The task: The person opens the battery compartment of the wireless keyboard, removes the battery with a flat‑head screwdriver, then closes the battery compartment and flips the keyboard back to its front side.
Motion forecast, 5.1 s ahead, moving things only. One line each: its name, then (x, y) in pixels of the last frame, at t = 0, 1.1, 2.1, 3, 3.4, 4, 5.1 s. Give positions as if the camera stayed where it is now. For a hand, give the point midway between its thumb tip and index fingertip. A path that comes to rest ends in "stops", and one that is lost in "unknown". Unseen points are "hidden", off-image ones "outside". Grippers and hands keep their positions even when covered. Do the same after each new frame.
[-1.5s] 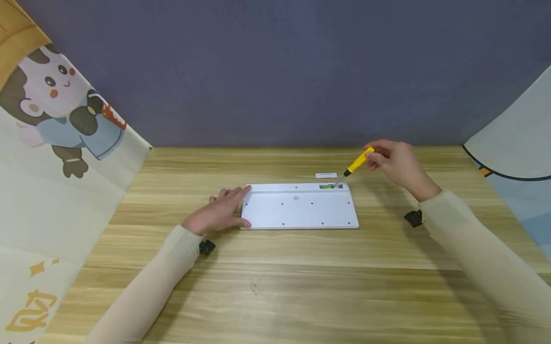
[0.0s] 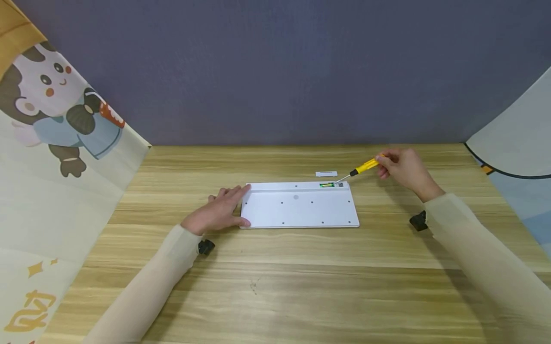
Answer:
yellow-handled screwdriver: (362, 169) (363, 172) (375, 162) (379, 186) (378, 187) (379, 187) (373, 181)
right hand: (380, 158) (380, 163) (399, 159) (393, 195) (390, 198) (388, 189) (356, 201)

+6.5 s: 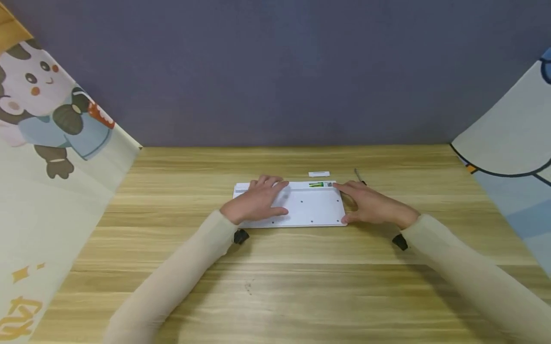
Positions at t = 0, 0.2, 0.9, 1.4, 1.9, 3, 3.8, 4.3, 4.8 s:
left hand: (291, 198) (311, 197) (330, 188) (329, 188) (327, 192) (322, 189) (325, 187) (328, 185) (321, 176)

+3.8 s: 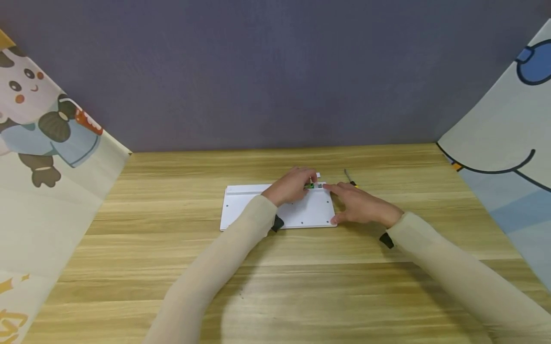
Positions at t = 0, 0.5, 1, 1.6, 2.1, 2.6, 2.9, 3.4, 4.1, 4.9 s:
green battery: (309, 186) (312, 184) (305, 176) (259, 163) hidden hidden hidden (228, 176) stops
left hand: (315, 188) (318, 186) (311, 177) (263, 165) (231, 172) (230, 172) (230, 172) (229, 171) (227, 208) (227, 207)

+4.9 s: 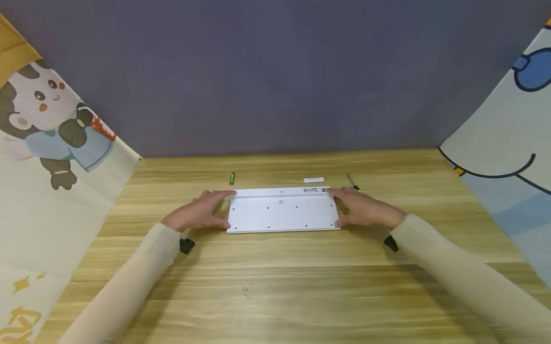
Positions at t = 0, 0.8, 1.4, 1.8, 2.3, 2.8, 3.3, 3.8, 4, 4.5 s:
right hand: (335, 207) (322, 177) (319, 181) (322, 178) (320, 184) (321, 188) (318, 191) (318, 196) (317, 197) (297, 196)

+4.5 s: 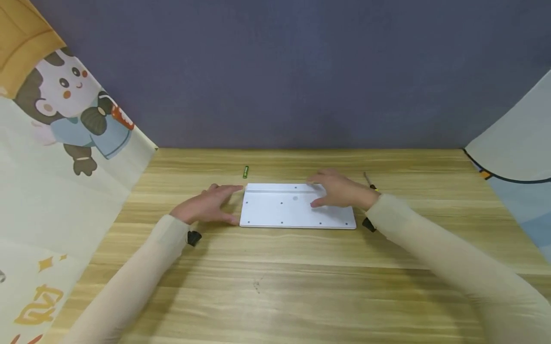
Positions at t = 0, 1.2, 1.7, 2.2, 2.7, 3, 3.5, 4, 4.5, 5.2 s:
white wireless keyboard: (298, 205) (294, 203) (286, 194) (273, 174) (273, 168) (284, 167) (295, 168) (310, 173) (309, 182) (311, 191)
left hand: (242, 205) (235, 211) (233, 211) (234, 212) (235, 211) (235, 212) (235, 211) (247, 211) (261, 209) (260, 208)
right hand: (311, 194) (266, 206) (262, 188) (266, 164) (276, 158) (287, 155) (311, 146) (339, 147) (348, 163) (359, 183)

